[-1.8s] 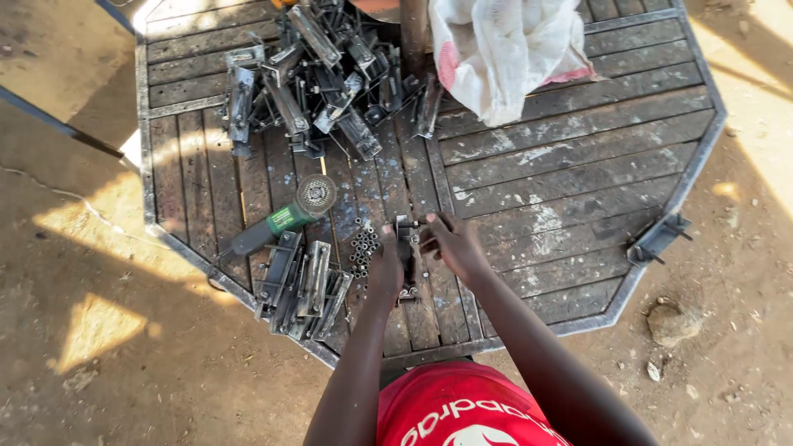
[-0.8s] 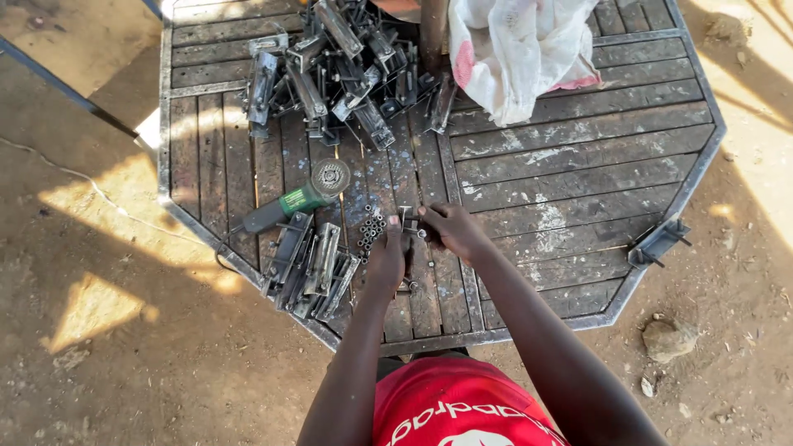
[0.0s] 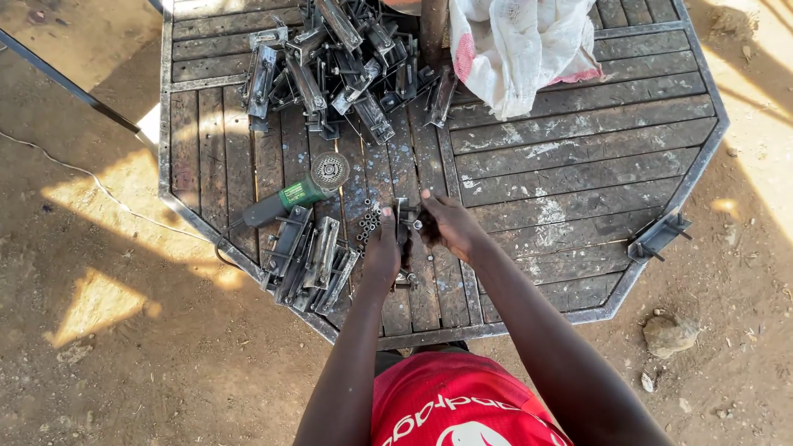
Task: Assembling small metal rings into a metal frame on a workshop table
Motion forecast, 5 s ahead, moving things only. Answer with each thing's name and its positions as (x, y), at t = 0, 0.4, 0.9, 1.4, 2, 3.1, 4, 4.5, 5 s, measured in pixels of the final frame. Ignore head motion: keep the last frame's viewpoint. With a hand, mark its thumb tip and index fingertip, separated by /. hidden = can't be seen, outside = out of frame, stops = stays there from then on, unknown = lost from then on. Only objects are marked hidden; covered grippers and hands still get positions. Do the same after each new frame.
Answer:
metal bracket frame with bolts: (401, 243) (399, 242) (396, 242) (395, 242) (395, 243) (368, 236) stops
left hand: (385, 215)/(384, 227) (385, 216)/(386, 225) (380, 213)/(384, 223) (383, 211)/(381, 223) (386, 214)/(383, 224) (337, 212)/(364, 224) (326, 216)/(351, 218) (327, 214)/(361, 221) (321, 214)/(360, 218)
right hand: (423, 193)/(420, 211) (418, 195)/(412, 203) (409, 219)/(411, 210) (419, 209)/(419, 201) (414, 208)/(415, 200) (415, 269)/(403, 266) (403, 264)/(402, 263) (399, 249)/(393, 255) (407, 263)/(398, 249)

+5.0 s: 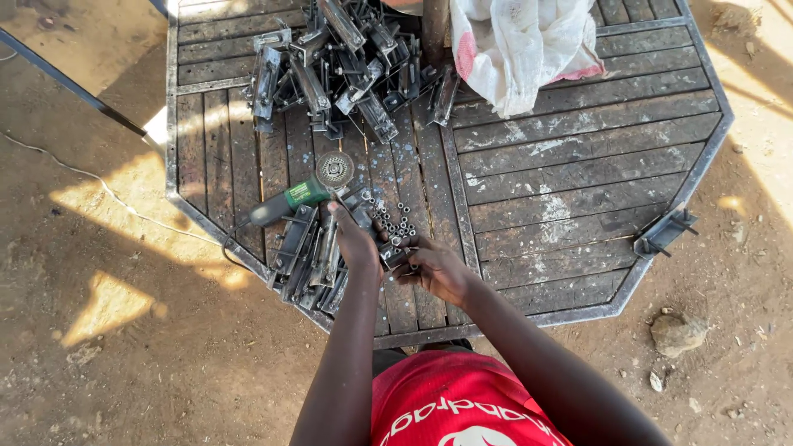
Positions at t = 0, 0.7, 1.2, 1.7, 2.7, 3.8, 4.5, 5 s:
metal bracket frame with bolts: (369, 229) (370, 230) (364, 229) (356, 228) (344, 223) (354, 220) stops
left hand: (326, 211)/(364, 215) (332, 206)/(361, 208) (333, 209)/(356, 214) (336, 207)/(354, 221) (340, 203)/(337, 220) (354, 202)/(355, 220) (356, 205)/(356, 217) (354, 204)/(344, 219)
right hand: (411, 258)/(403, 244) (401, 242)/(394, 240) (418, 234)/(411, 243) (398, 234)/(396, 241) (396, 250)/(392, 243) (395, 247)/(399, 247) (394, 257)/(401, 245) (403, 249)/(399, 238)

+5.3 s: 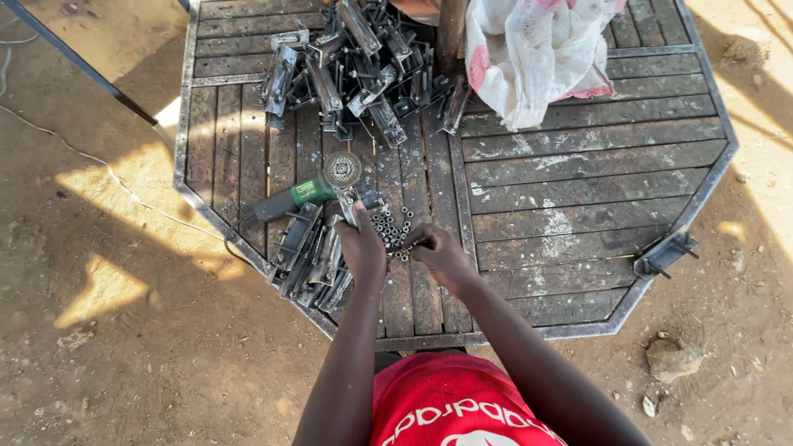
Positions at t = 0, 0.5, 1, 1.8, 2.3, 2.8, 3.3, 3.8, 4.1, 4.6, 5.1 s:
metal bracket frame with bolts: (356, 219) (363, 215) (364, 217) (369, 217) (385, 220) (386, 218) (389, 215) (387, 215) (384, 215) (388, 218) (387, 222)
left hand: (358, 204)/(344, 220) (368, 194)/(346, 215) (369, 201)/(365, 218) (376, 202)/(365, 217) (400, 210)/(379, 219) (403, 209)/(375, 214) (405, 207)/(379, 212) (404, 207)/(380, 213) (403, 207)/(379, 213) (405, 210)/(382, 216) (403, 214)/(379, 219)
right hand: (411, 251)/(405, 242) (406, 242)/(405, 244) (406, 239)/(408, 238) (406, 247)/(412, 249) (424, 225)/(414, 204) (421, 201)/(417, 215) (418, 220)/(422, 209) (419, 214)/(420, 211) (414, 214)/(420, 209) (422, 211)/(417, 217) (415, 221)/(423, 211)

